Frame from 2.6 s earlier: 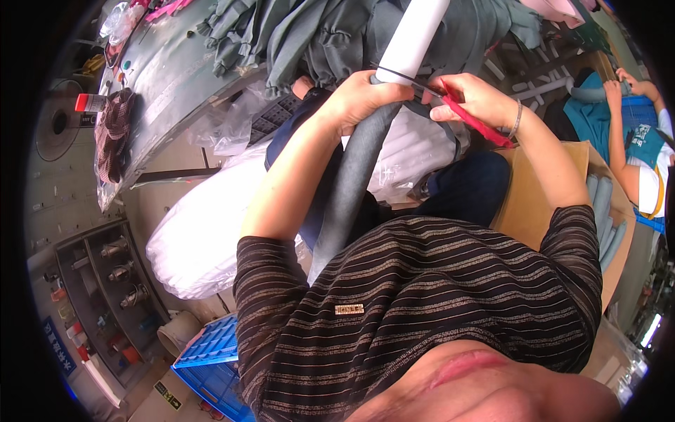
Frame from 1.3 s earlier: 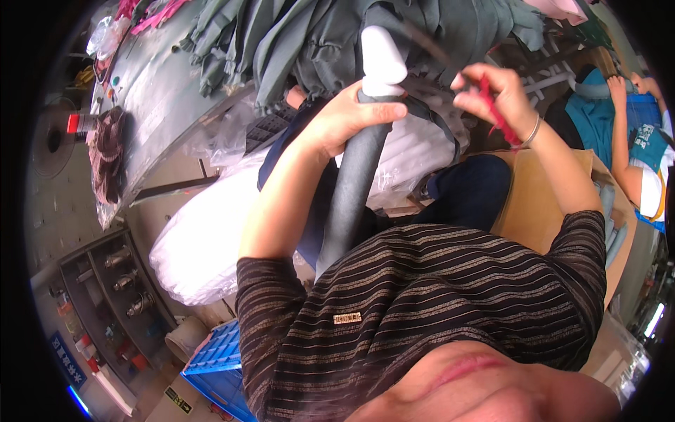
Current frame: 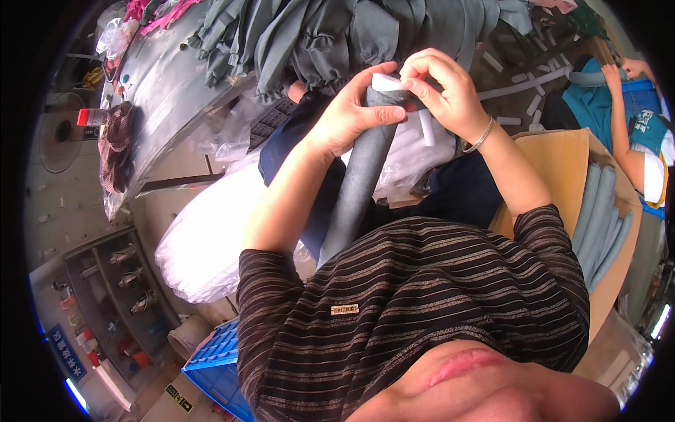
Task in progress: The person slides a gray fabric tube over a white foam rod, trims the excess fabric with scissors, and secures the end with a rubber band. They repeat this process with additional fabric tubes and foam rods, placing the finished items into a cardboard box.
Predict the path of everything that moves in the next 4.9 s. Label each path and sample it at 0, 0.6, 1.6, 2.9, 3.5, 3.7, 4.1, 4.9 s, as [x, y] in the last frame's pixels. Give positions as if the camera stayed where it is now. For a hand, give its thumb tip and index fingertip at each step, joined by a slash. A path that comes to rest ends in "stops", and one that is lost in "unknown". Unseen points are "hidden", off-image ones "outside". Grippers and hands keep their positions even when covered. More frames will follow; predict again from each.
gray fabric-covered foam rod: [362, 174] [365, 181] [392, 175] [373, 172] [380, 164] [384, 161] stops
left hand: [405, 112]/[399, 69] [410, 130]/[410, 99] [404, 115]/[399, 101] [422, 130]/[400, 90] [413, 103]/[423, 98] [423, 97]/[426, 89] [409, 108]/[409, 93] [414, 124]/[407, 104]
right hand: [406, 81]/[413, 78] [420, 65]/[425, 67] [428, 66]/[433, 65] [470, 30]/[464, 28] [432, 95]/[441, 96] [450, 65]/[440, 66] [423, 95]/[428, 88] [413, 109]/[429, 105]

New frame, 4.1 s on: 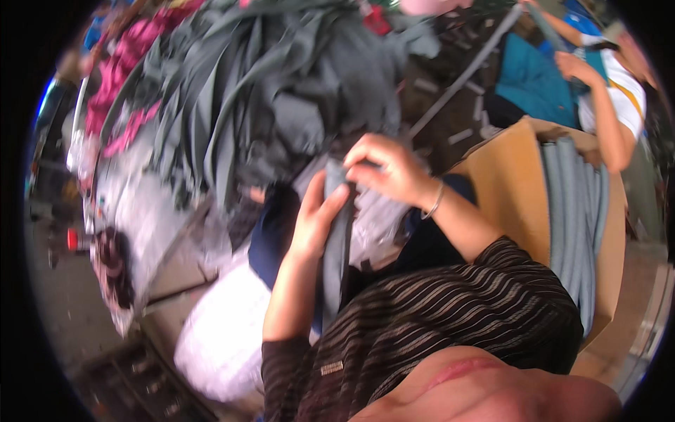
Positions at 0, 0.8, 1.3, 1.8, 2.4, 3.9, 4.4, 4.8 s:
gray fabric-covered foam rod: [336, 243] [341, 238] [355, 231] [342, 259] [346, 263] [403, 178] [416, 154] [408, 150]
left hand: [345, 189]/[344, 172] [358, 198]/[348, 179] [376, 215]/[371, 193] [370, 221]/[366, 196] [364, 212]/[372, 210] [336, 326]/[339, 297] [364, 293]/[358, 273] [381, 261]/[373, 245]
right hand: [354, 172]/[355, 165] [350, 189]/[362, 178] [367, 145]/[383, 144] [343, 166]/[350, 165] [348, 205]/[359, 199] [483, 51]/[472, 57] [402, 161]/[396, 154] [361, 243]/[359, 234]

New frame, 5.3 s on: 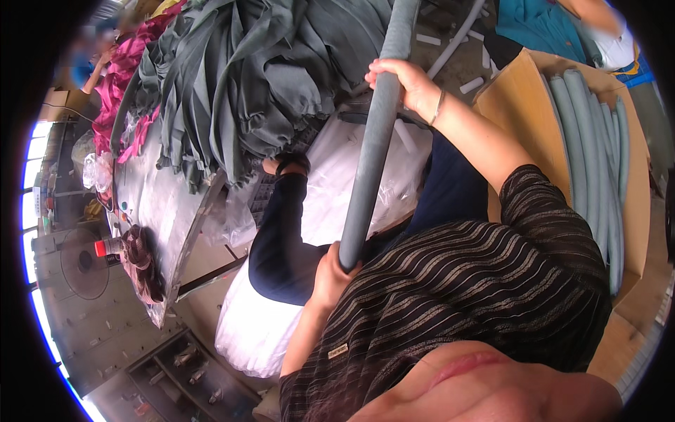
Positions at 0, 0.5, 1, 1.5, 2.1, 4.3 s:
gray fabric-covered foam rod: [378, 132] [401, 139] [385, 138] [337, 210] [332, 226] hidden
left hand: [361, 262]/[348, 250] [352, 288]/[343, 281] [347, 287]/[336, 280] [347, 224]/[356, 207] [330, 224]/[351, 211] [287, 119]/[295, 119]
right hand: [373, 65]/[372, 67] [418, 21]/[420, 28] [407, 0]/[399, 19] [318, 152]/[314, 138] [308, 171]/[321, 165] unknown

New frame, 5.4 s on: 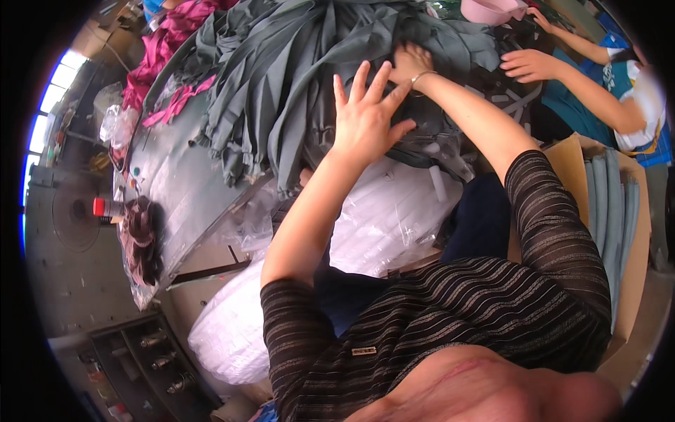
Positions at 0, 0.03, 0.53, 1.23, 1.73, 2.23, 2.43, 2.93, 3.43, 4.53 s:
pile of gray fabric tubes: [311, 79] [307, 79] [312, 67] [326, 56] [322, 54] [308, 71] [290, 74] [289, 69] [278, 75] [247, 120]
small bundle of gray fabric tubes: hidden hidden hidden hidden hidden hidden hidden [397, 57] [437, 63] [493, 145]
left hand: [402, 123]/[403, 83] [401, 116]/[402, 78] [266, 96]/[274, 77] [306, 54]/[321, 32] [296, 44]/[286, 27] [385, 44]/[335, 27] [356, 54]/[325, 30] outside [299, 44]/[294, 15] [473, 151]/[491, 95]
right hand: [381, 68]/[400, 39] [378, 70]/[394, 42] [392, 64]/[412, 31] [384, 60]/[392, 36] [396, 54]/[417, 25] [379, 55]/[383, 33] [384, 69]/[396, 37] [400, 68]/[404, 44] [446, 30]/[447, 24] [507, 112]/[493, 114]

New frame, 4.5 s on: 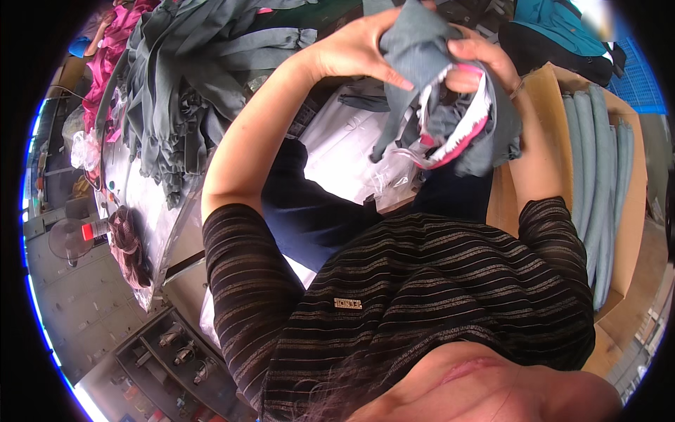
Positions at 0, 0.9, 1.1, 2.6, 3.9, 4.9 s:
small bundle of gray fabric tubes: [438, 79] [312, 88] [273, 79] [350, 76] [257, 84] [364, 47]
pink and white fabric strip: [464, 127] [424, 69] [468, 48] hidden hidden [458, 98]
single dark gray fabric tube: [364, 102] [364, 102] [364, 102] hidden [378, 115] hidden
left hand: [413, 88]/[431, 23] [272, 42]/[292, 33] [234, 49]/[251, 35] [331, 77]/[347, 72] [228, 77]/[242, 85] [383, 97]/[366, 83]
right hand: [450, 39]/[434, 43] [426, 61]/[405, 52] [495, 20]/[503, 19] [412, 48]/[403, 53] [376, 123]/[376, 98] [396, 46]/[373, 41]

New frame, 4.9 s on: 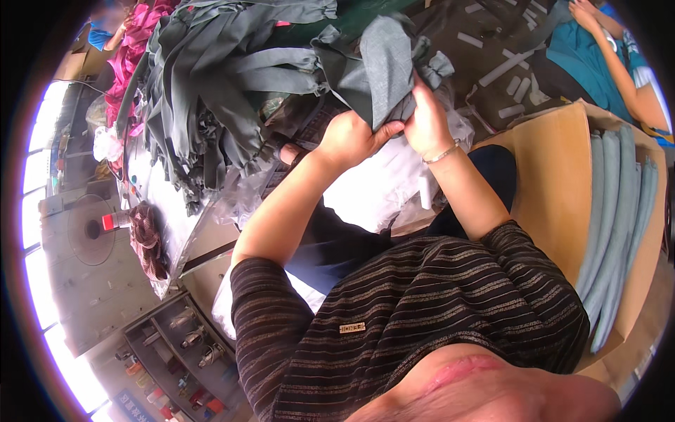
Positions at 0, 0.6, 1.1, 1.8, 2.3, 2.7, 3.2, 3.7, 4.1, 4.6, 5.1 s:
small bundle of gray fabric tubes: [382, 74] [397, 86] [405, 94] [377, 129] [419, 89] outside [406, 18] [409, 17] [409, 13] [414, 17] [418, 16]
left hand: [400, 130]/[384, 111] [415, 137]/[408, 117] [406, 124]/[413, 104] [381, 101]/[379, 107] [417, 142]/[437, 123] outside outside outside outside outside outside
right hand: [415, 75]/[392, 66] [387, 65]/[378, 61] [433, 10]/[419, 12] [388, 101]/[323, 67] [462, 13]/[452, 2] unknown

